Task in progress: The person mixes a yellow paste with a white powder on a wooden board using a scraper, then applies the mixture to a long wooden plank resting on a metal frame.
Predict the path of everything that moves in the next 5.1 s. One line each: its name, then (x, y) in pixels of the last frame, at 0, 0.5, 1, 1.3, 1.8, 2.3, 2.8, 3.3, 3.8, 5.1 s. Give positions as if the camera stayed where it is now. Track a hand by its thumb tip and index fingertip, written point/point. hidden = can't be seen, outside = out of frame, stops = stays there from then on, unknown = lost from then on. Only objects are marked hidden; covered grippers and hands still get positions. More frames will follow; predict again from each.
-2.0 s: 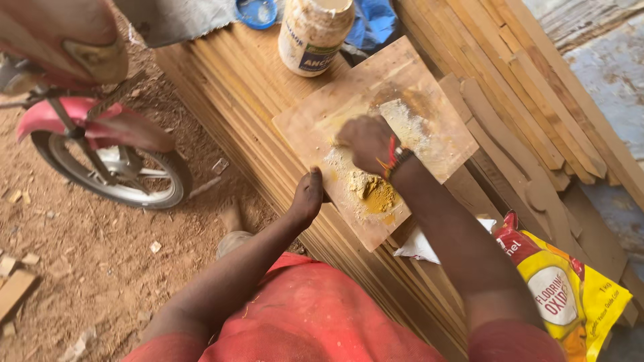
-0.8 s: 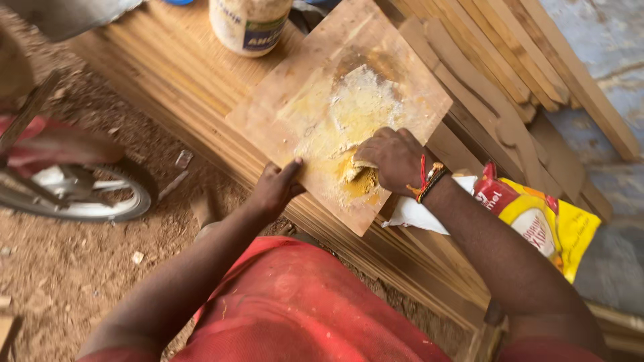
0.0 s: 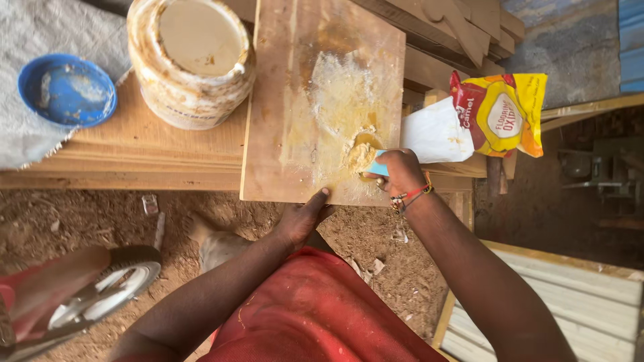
small blue scraper: (374, 164) (367, 139) (367, 149) (366, 155) (382, 150) (372, 151) (396, 162) (379, 154) (389, 160) (403, 178)
left hand: (325, 193)/(321, 184) (318, 189)/(321, 185) (316, 189)/(317, 185) (315, 184)/(318, 182) (318, 185)/(325, 196) (314, 189)/(317, 187) (317, 196)/(321, 200) (305, 199)/(296, 191) (303, 198)/(292, 183) (312, 214)/(327, 216)
right hand: (380, 157)/(375, 158) (374, 162)/(361, 145) (383, 184)/(369, 168) (380, 172)/(372, 158) (385, 186)/(374, 175) (389, 173)/(377, 163) (393, 164)/(387, 150) (397, 157)/(384, 149) (409, 159)/(392, 158) (409, 188)/(404, 174)

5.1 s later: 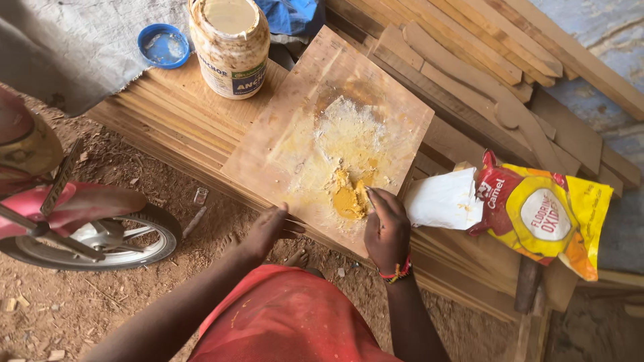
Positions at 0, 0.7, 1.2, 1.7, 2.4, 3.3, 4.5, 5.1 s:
small blue scraper: (370, 195) (358, 209) (361, 188) (379, 210) (393, 198) outside outside outside
left hand: (282, 204)/(301, 223) (303, 202)/(313, 223) (300, 212)/(312, 226) (278, 213)/(304, 216) (259, 287)/(252, 288) outside outside outside
right hand: (375, 209)/(372, 191) (359, 217)/(354, 199) (371, 202)/(361, 188) (378, 214)/(369, 202) (394, 201)/(387, 183) outside outside outside

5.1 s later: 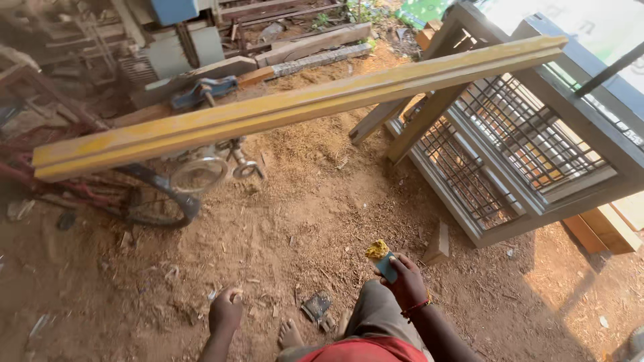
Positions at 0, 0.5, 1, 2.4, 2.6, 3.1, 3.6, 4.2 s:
small blue scraper: (383, 262) (398, 160) (419, 110) (508, 130) (508, 118) (512, 84) (554, 60) (555, 49)
left hand: (238, 297)/(239, 292) (306, 220)/(309, 219) (350, 98)/(350, 85) (503, 51)/(499, 36) (498, 42)/(489, 43) (484, 39)/(476, 47) (485, 41)/(480, 48) (488, 40)/(482, 47)
right hand: (394, 257)/(388, 255) (408, 157)/(400, 155) (430, 107)/(422, 106) (521, 128)/(512, 128) (521, 116)/(512, 117) (526, 79)/(516, 83) (565, 57)/(558, 57) (558, 49)/(551, 53)

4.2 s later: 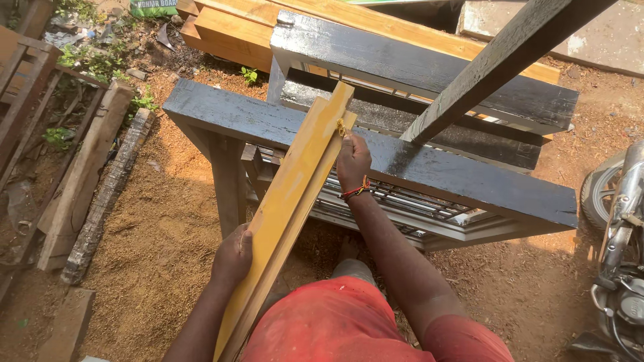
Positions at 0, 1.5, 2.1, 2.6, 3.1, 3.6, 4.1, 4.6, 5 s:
small blue scraper: (344, 133) (263, 190) stops
left hand: (248, 230)/(252, 223) (263, 193)/(265, 190) (268, 192)/(268, 194) (266, 192)/(267, 192) (265, 193)/(266, 192) (263, 192)/(264, 195) (263, 193)/(263, 195) (263, 194)/(264, 199) (265, 193)/(266, 193)
right hand: (348, 136)/(344, 137) (345, 147)/(339, 124) (338, 167)/(330, 148) (323, 165)/(324, 146) (330, 172)/(327, 153) (316, 186)/(312, 161) (325, 169)/(328, 140) (345, 152)/(353, 120) (342, 148)/(352, 115)

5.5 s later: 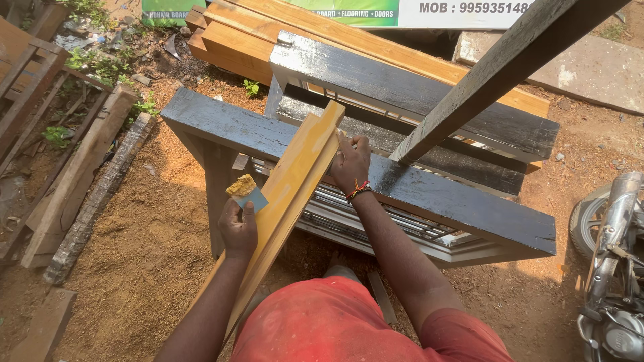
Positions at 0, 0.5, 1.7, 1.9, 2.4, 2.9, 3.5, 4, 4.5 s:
small blue scraper: (250, 197) (251, 198) (246, 195) (248, 197) (229, 222) (218, 253) (251, 253) (237, 264) (220, 276)
left hand: (250, 203)/(251, 205) (251, 202)/(251, 204) (249, 202)/(248, 206) (248, 201)/(247, 206) (229, 227)/(231, 224) (219, 260)/(222, 255) (249, 259)/(251, 251) (233, 271)/(239, 262) (219, 281)/(226, 274)
right hand: (341, 155)/(339, 134) (344, 150)/(333, 140) (337, 161)/(333, 136) (335, 171)/(326, 143) (341, 170)/(330, 139) (333, 164)/(333, 125) (338, 150)/(318, 125) (331, 140)/(333, 136) (334, 131)/(315, 121)

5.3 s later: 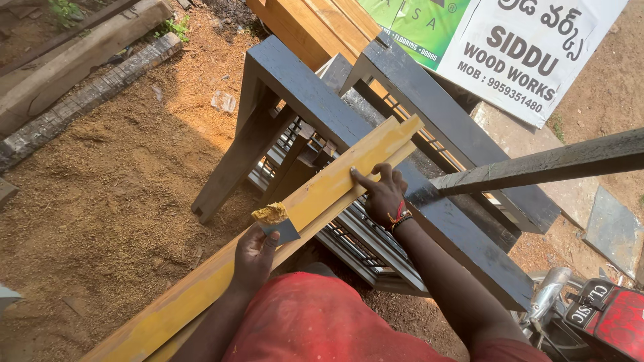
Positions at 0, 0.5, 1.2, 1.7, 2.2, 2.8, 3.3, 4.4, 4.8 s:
small blue scraper: (280, 227) (324, 238) (379, 182) (366, 189) (358, 197) (343, 219) (302, 263) (374, 186) (363, 199)
left hand: (278, 233)/(283, 226) (320, 239)/(321, 248) (294, 245)/(293, 250) (284, 244)/(283, 249) (280, 239)/(279, 244) (251, 254)/(254, 259) (254, 257)/(258, 259) (251, 258)/(253, 258) (258, 241)/(262, 242)
right hand: (374, 195)/(353, 173) (335, 241)/(321, 222) (375, 192)/(381, 176) (358, 204)/(366, 187) (349, 213)/(359, 196) (329, 227)/(343, 214) (309, 264)/(306, 250) (383, 190)/(384, 178) (371, 200)/(376, 186)

